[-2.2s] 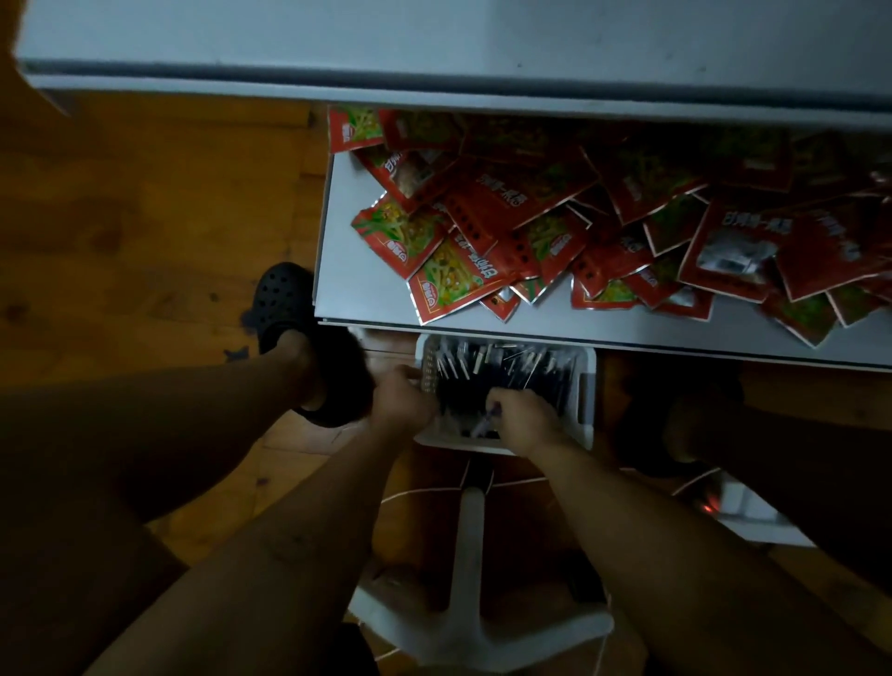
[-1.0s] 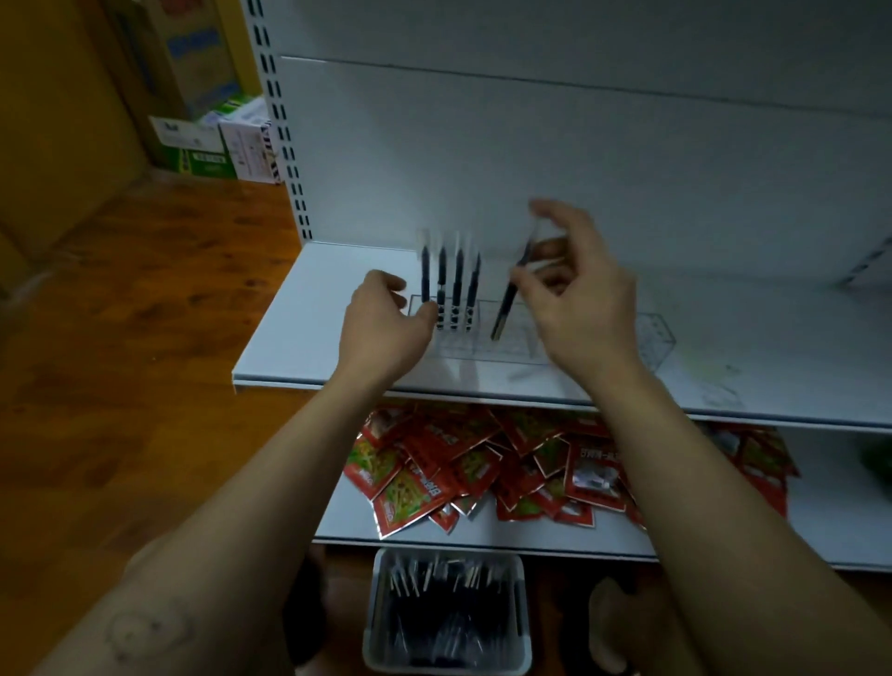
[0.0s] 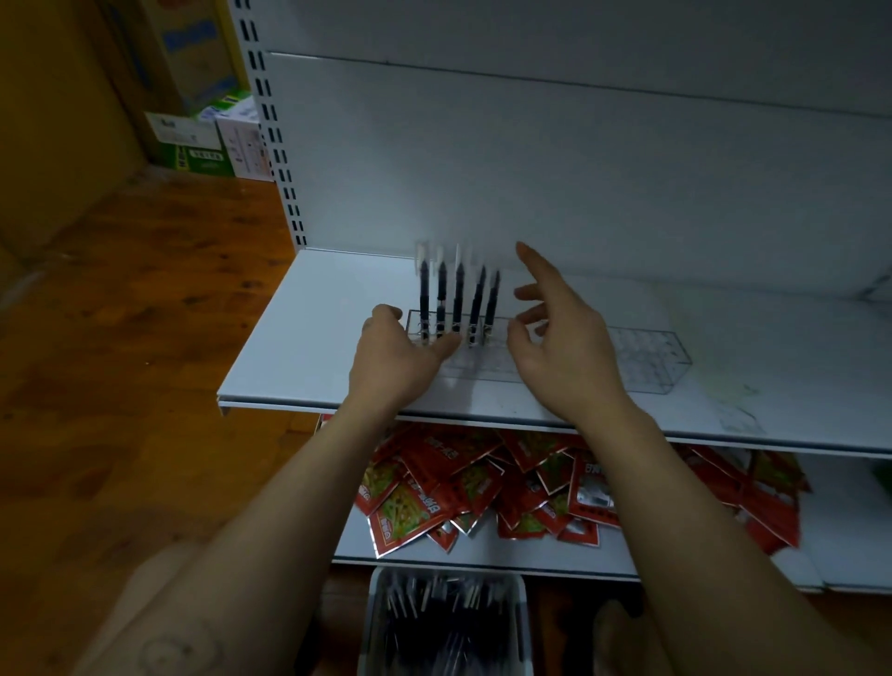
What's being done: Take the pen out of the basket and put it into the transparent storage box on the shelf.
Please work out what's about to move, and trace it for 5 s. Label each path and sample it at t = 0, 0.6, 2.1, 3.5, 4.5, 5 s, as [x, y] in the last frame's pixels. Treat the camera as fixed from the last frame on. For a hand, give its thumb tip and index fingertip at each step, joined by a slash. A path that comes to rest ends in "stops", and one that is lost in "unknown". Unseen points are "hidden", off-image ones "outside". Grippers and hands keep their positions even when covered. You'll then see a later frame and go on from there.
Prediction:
black pen with clear cap: hidden hidden hidden [542, 256] [508, 307] [504, 311]
left hand: [459, 329]/[396, 306] [462, 543]/[445, 535] [414, 617]/[404, 617] [443, 315]/[384, 291] [462, 315]/[413, 302] [440, 364]/[402, 361]
right hand: [511, 319]/[516, 243] [473, 550]/[481, 556] [435, 624]/[436, 597] [536, 254]/[573, 178] [527, 303]/[510, 242] [530, 361]/[522, 328]

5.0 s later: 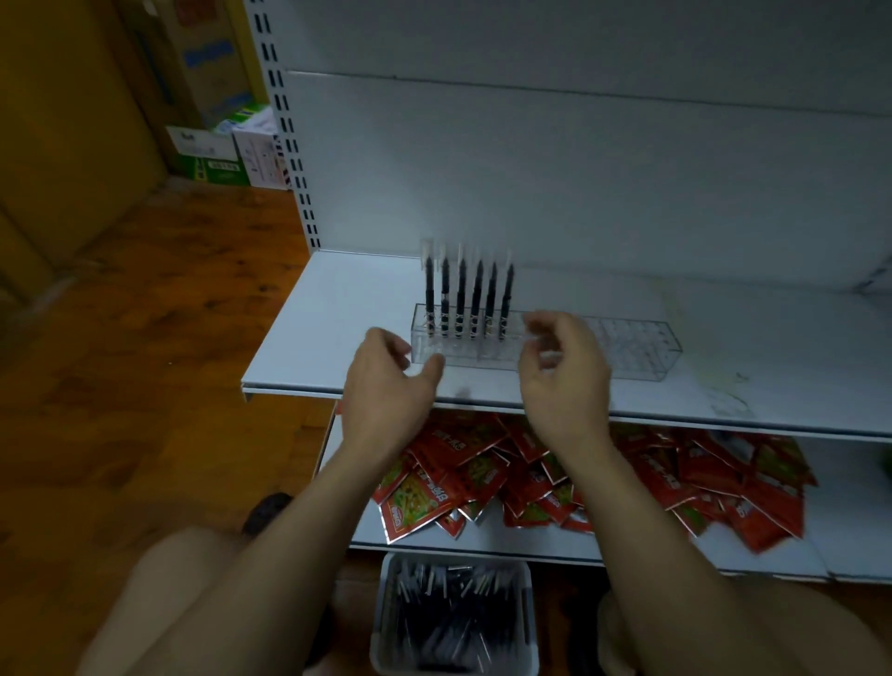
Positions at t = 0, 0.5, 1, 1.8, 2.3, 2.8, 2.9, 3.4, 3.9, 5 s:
black pen with clear cap: hidden hidden hidden hidden hidden [465, 496] [486, 454] [576, 285] [543, 269] [521, 301]
left hand: [443, 349]/[409, 348] [429, 623]/[416, 630] [426, 614]/[424, 618] [416, 593]/[421, 594] [417, 611]/[418, 615] [426, 474]/[431, 485] [441, 440]/[442, 445] [452, 329]/[403, 292] [484, 307]/[440, 316] [456, 385]/[415, 373]
right hand: [525, 345]/[518, 316] [493, 577]/[485, 590] [477, 650]/[460, 615] [450, 628]/[439, 617] [448, 639]/[444, 631] [464, 469]/[470, 477] [484, 433]/[490, 440] [591, 239]/[616, 208] [553, 226]/[564, 205] [535, 357]/[529, 330]

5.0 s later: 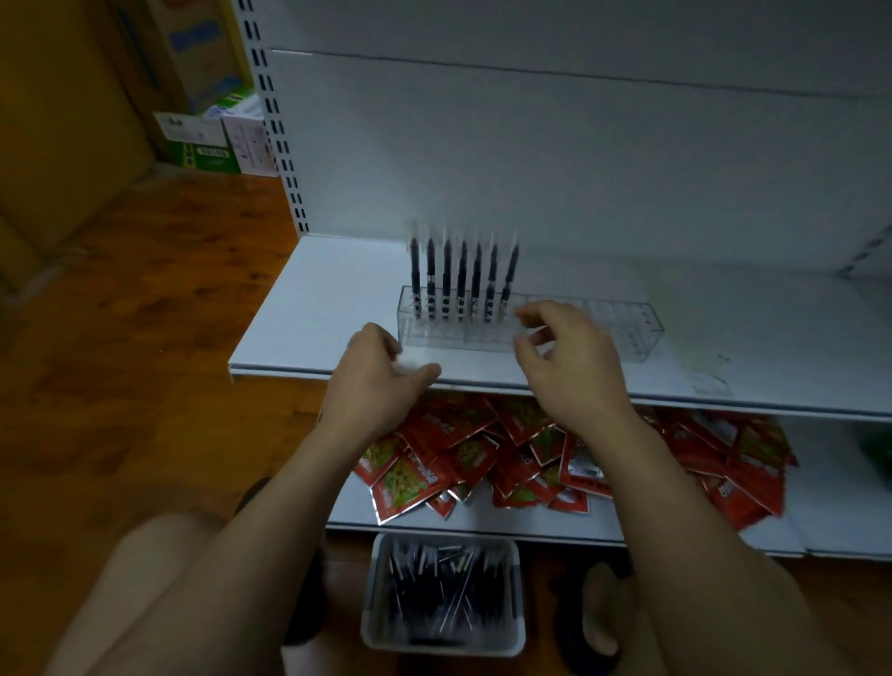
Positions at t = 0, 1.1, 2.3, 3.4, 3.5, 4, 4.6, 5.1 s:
black pen with clear cap: hidden hidden [505, 429] [549, 240] [549, 240] [521, 275] stops
left hand: [441, 362]/[401, 350] [420, 567]/[412, 572] [452, 429]/[437, 429] [477, 287]/[432, 287] [476, 288]/[428, 285] [476, 290]/[422, 280] [451, 408]/[429, 385] [425, 547]/[409, 523]
right hand: [518, 333]/[513, 306] [472, 626]/[470, 628] [496, 437]/[490, 424] [557, 199]/[571, 183] [562, 198]/[575, 185] [533, 257]/[525, 214] [495, 400]/[491, 384] [469, 570]/[468, 580]

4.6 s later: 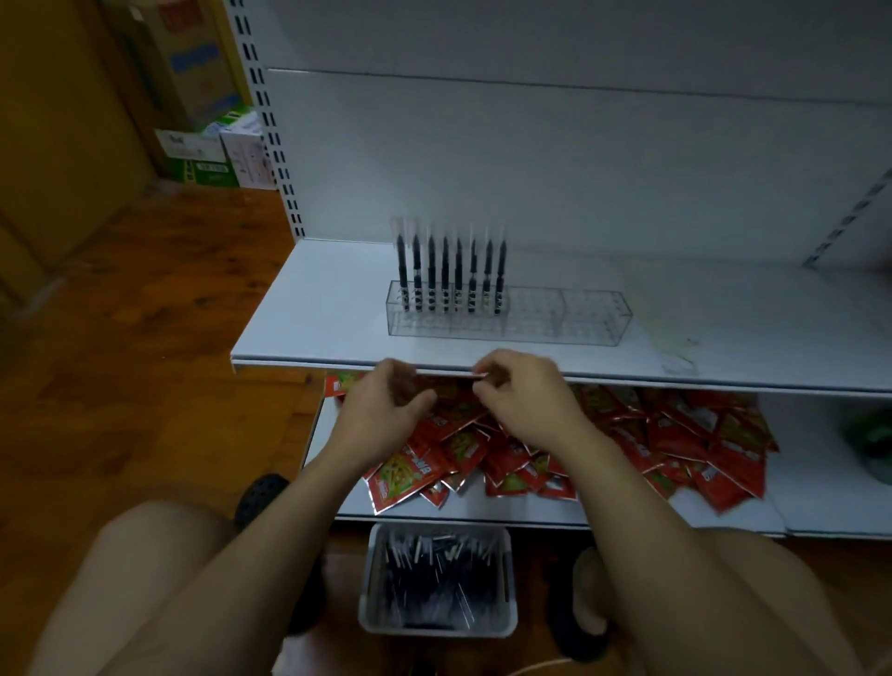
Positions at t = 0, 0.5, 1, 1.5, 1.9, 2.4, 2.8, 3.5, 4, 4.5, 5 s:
black pen with clear cap: hidden hidden hidden hidden [434, 527] [469, 421] [518, 271] [531, 237] [521, 265] [514, 273] [514, 273]
left hand: [434, 391]/[415, 371] [415, 528]/[399, 507] [409, 573]/[406, 580] [390, 553]/[392, 549] [416, 487]/[406, 492] [423, 375]/[417, 373] [408, 296]/[380, 276] [441, 284]/[399, 275] [441, 281]/[396, 271] [421, 324]/[388, 313] [416, 495]/[398, 490]
right hand: [474, 381]/[470, 368] [457, 551]/[456, 560] [444, 599]/[439, 578] [446, 586]/[438, 591] [441, 554]/[433, 539] [455, 425]/[448, 416] [514, 240]/[537, 186] [530, 207]/[545, 172] [541, 236]/[524, 212] [494, 323]/[487, 290] [440, 528]/[438, 524]

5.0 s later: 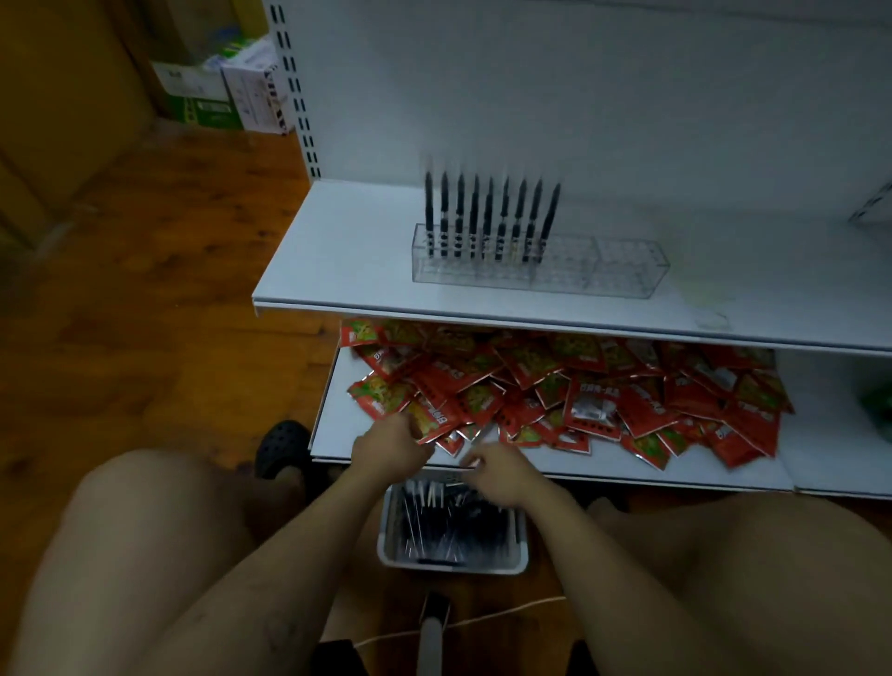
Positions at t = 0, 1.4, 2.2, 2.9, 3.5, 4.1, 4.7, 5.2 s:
black pen with clear cap: hidden hidden hidden [442, 482] [523, 307] [592, 187] [564, 233] [564, 233]
left hand: [441, 443]/[422, 437] [388, 487]/[395, 495] [390, 504]/[397, 508] [407, 444]/[410, 454] [463, 264]/[459, 268] [465, 231]/[417, 213] [465, 233]/[411, 213] [462, 325]/[437, 298]
right hand: [463, 474]/[460, 471] [447, 526]/[440, 526] [427, 551]/[429, 562] [439, 509]/[445, 482] [519, 304]/[553, 218] [598, 165]/[626, 107] [593, 218]/[587, 150] [488, 328]/[477, 312]

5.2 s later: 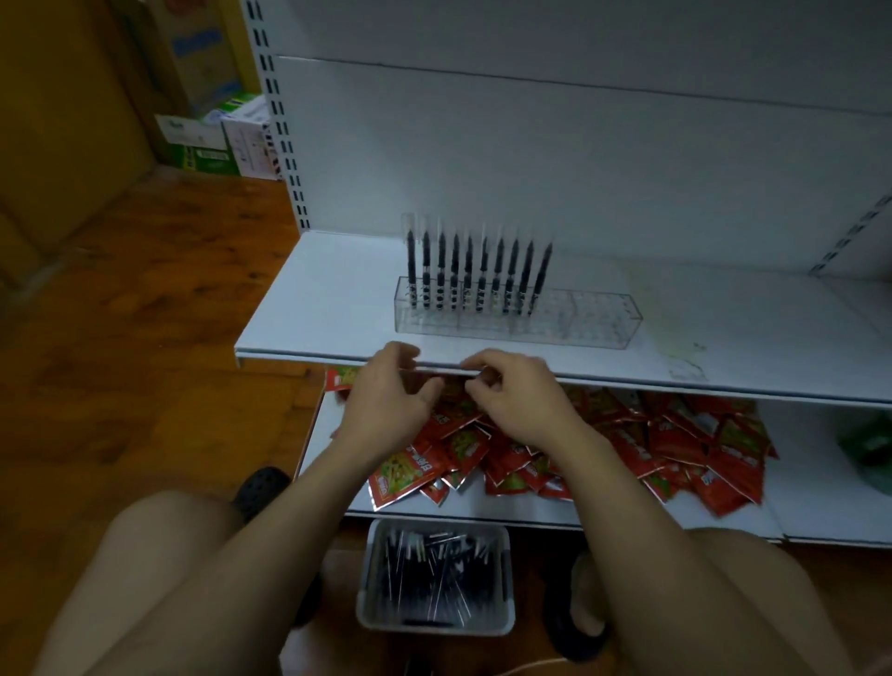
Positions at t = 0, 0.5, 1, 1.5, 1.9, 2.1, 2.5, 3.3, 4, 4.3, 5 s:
black pen with clear cap: hidden hidden hidden hidden [442, 511] [438, 449] [531, 319] [581, 235] [557, 277] stops
left hand: [442, 376]/[418, 349] [407, 557]/[398, 553] [390, 599]/[396, 596] [373, 560]/[382, 560] [382, 460]/[386, 467] [397, 408]/[397, 416] [450, 322]/[444, 322] [447, 281]/[397, 264] [440, 297]/[395, 271] [428, 339]/[409, 323] [408, 564]/[400, 559]
right hand: [468, 378]/[457, 363] [454, 609]/[452, 608] [440, 613]/[428, 614] [422, 592]/[419, 595] [430, 489]/[417, 484] [443, 457]/[415, 445] [509, 308]/[505, 324] [571, 234]/[606, 165] [567, 281]/[578, 214] [491, 351]/[483, 320] [456, 573]/[450, 572]

